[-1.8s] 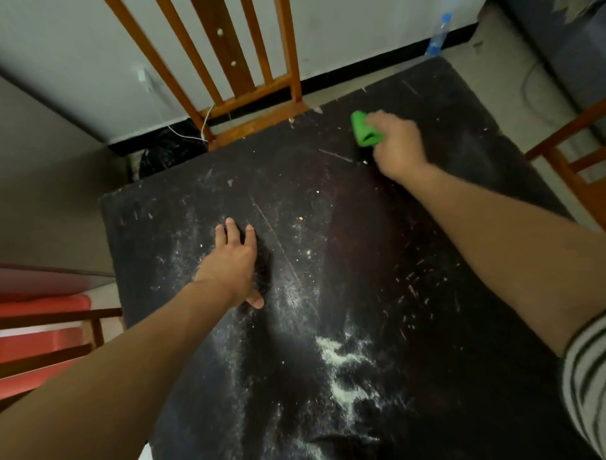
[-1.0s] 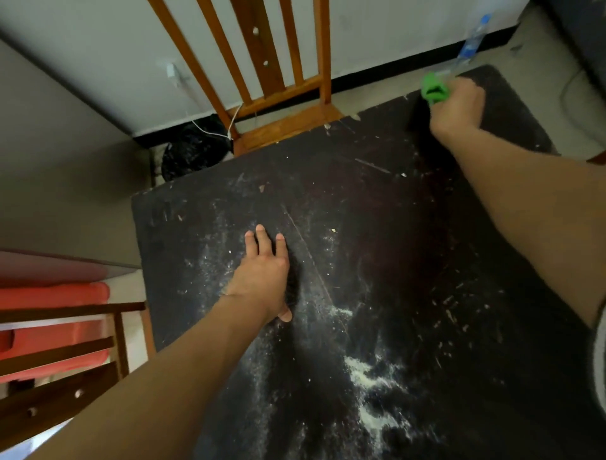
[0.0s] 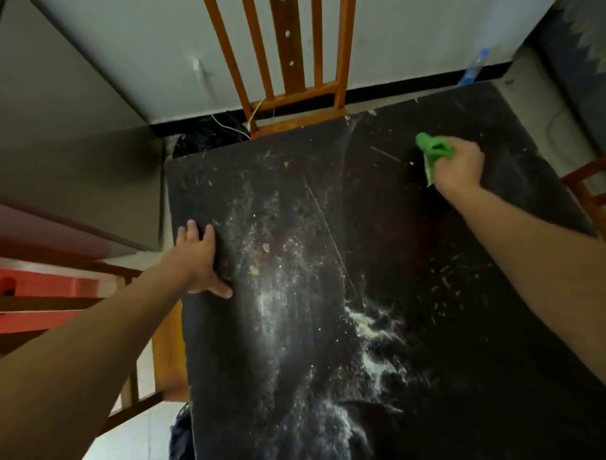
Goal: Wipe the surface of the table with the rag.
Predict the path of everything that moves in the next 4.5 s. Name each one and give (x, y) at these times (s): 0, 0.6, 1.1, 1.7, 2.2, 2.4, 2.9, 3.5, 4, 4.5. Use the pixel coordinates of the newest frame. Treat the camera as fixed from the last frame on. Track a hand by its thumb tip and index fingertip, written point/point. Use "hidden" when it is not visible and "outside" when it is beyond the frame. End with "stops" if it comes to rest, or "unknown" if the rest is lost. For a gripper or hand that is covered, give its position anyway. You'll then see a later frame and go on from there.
green rag: (434, 152) (327, 192) (375, 154) (300, 253) (343, 130) (276, 144) (310, 312) (255, 165) (288, 239) (221, 161)
left hand: (233, 293)/(206, 217) (230, 295)/(206, 219) (231, 295)/(205, 219) (228, 294)/(207, 217) (229, 294)/(207, 217) (227, 294)/(206, 217) (229, 295)/(203, 217) (229, 293)/(203, 218) (180, 281)/(190, 294) (174, 295)/(200, 314)
right hand: (439, 155)/(434, 143) (352, 198)/(323, 182) (380, 159)/(376, 140) (321, 250)/(286, 237) (351, 140)/(348, 124) (291, 157)/(276, 132) (330, 307)/(293, 296) (275, 173)/(253, 152) (312, 239)/(279, 229) (239, 167)/(219, 150)

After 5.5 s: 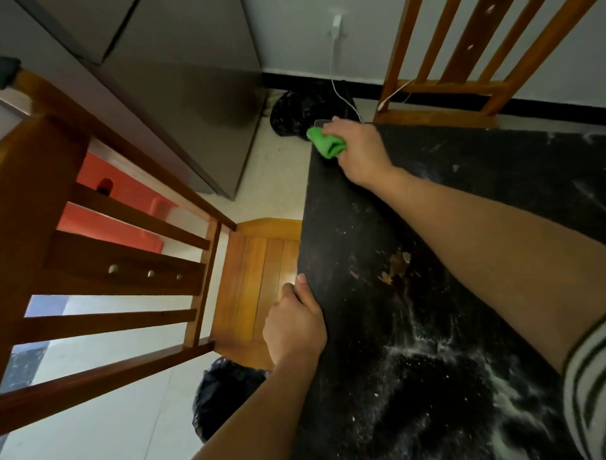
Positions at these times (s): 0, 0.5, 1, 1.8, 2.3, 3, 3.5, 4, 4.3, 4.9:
green rag: (326, 143) (413, 346) (337, 195) (322, 253) (410, 357) (390, 161) (398, 271) (382, 330) outside (482, 125)
left hand: (299, 275)/(307, 297) (294, 274)/(304, 294) (263, 370)/(282, 400) (261, 374)/(278, 384) (267, 302)/(284, 316) (281, 275)/(294, 295) (281, 275)/(292, 292) (281, 275)/(290, 292) (289, 264)/(285, 274) (332, 233)/(295, 225)
right hand: (345, 154)/(327, 131) (432, 348)/(395, 330) (356, 202)/(340, 184) (341, 257)/(316, 247) (422, 364)/(399, 358) (404, 169)/(395, 149) (400, 276)/(388, 262) (387, 335)/(374, 317) outside/(415, 448) (501, 132)/(489, 119)

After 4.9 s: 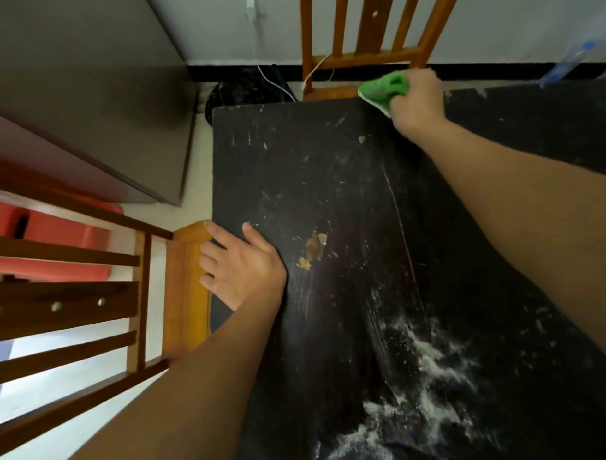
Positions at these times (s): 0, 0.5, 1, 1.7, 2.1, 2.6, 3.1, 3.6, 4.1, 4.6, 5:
green rag: (383, 91) (375, 400) (386, 286) (534, 170) (526, 103) (473, 303) (538, 196) outside (406, 418) outside outside
left hand: (245, 227)/(206, 225) (243, 227)/(205, 225) (240, 224)/(201, 222) (326, 211)/(298, 189) (328, 210)/(300, 186) (329, 212)/(301, 188) (328, 212)/(301, 187) (326, 229)/(307, 200) (307, 289)/(300, 255) (464, 237)/(451, 207) (472, 227)/(459, 196)
right hand: (401, 96)/(389, 84) (373, 413)/(354, 382) (403, 299)/(383, 273) (536, 190)/(529, 167) (545, 117)/(535, 104) (463, 309)/(464, 286) (561, 213)/(540, 189) outside/(414, 443) (418, 431)/(403, 402) outside outside

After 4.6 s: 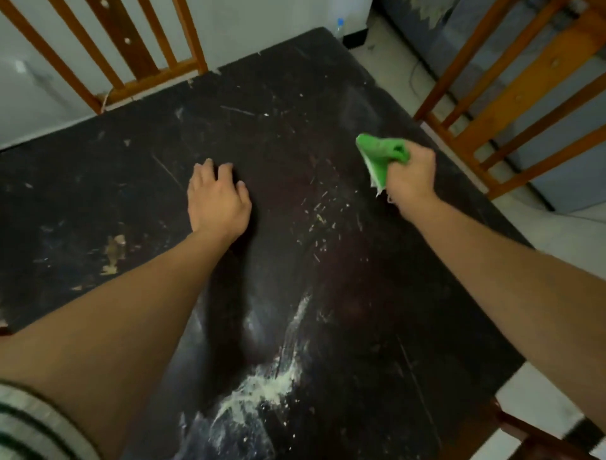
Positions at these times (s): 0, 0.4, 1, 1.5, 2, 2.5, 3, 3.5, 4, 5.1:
green rag: (380, 156) (382, 134) (386, 94) (324, 224) (324, 229) (368, 236) (378, 237) (408, 126) (343, 294) (363, 341)
left hand: (238, 180)/(224, 164) (245, 171)/(229, 153) (244, 171)/(229, 151) (244, 171)/(229, 155) (244, 168)/(229, 149) (220, 222)/(202, 205) (227, 225)/(204, 208) (228, 223)/(204, 208) (229, 224)/(206, 206) (277, 247)/(256, 222)
right hand: (385, 165)/(377, 147) (394, 141)/(387, 131) (395, 106)/(384, 106) (335, 221)/(312, 207) (344, 243)/(323, 217) (385, 248)/(367, 220) (379, 246)/(372, 232) (425, 132)/(418, 116) (361, 318)/(345, 279) (376, 366)/(366, 329)

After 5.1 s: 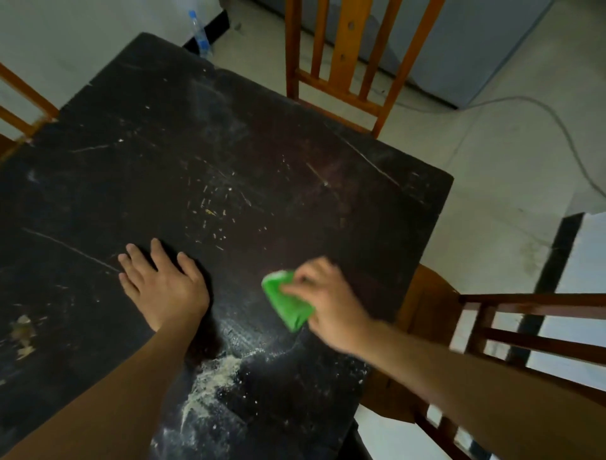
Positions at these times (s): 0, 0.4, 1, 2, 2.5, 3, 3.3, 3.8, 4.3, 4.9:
green rag: (287, 299) (344, 155) (427, 178) (383, 240) (255, 424) (240, 371) (229, 438) (201, 376) (219, 277) outside
left hand: (178, 256)/(150, 243) (177, 254)/(149, 242) (177, 256)/(150, 242) (76, 407)/(58, 387) (79, 423)/(59, 398) (78, 423)/(62, 395) (80, 417)/(63, 395) outside outside outside
right hand: (307, 313)/(285, 287) (353, 161)/(352, 140) (435, 189)/(430, 171) (387, 259)/(399, 237) (277, 433)/(247, 399) (263, 380)/(242, 352) (256, 447)/(217, 422) (228, 379)/(196, 361) (230, 283)/(217, 268) outside

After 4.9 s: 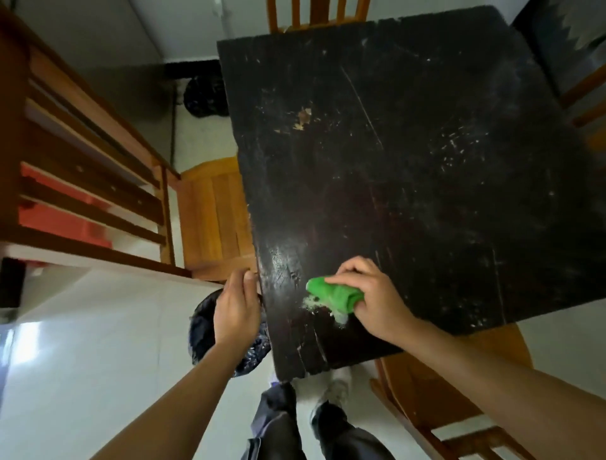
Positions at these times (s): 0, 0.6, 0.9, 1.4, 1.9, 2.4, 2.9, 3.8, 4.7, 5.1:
green rag: (334, 294) (294, 262) (370, 251) (414, 267) (373, 304) (393, 240) (336, 305) (246, 363) (243, 370) (214, 385)
round trash bin with black liner: (225, 334) (225, 334) (225, 334) (225, 334) (225, 334) (225, 334) (225, 334) (225, 334) (210, 345) (158, 359)
left hand: (248, 272)/(257, 278) (267, 330)/(281, 352) (269, 329)/(281, 352) (269, 329)/(282, 344) (270, 326)/(281, 335) (277, 359)/(285, 345) (262, 373)/(272, 357) (142, 347)/(145, 345) (177, 331)/(170, 337) (118, 336)/(108, 346)
right hand: (356, 299)/(328, 280) (314, 261)/(288, 253) (383, 255)/(360, 242) (424, 275)/(411, 252) (367, 325)/(376, 299) (397, 254)/(397, 237) (348, 311)/(332, 287) (245, 368)/(250, 368) (248, 373)/(246, 374) (219, 393)/(215, 400)

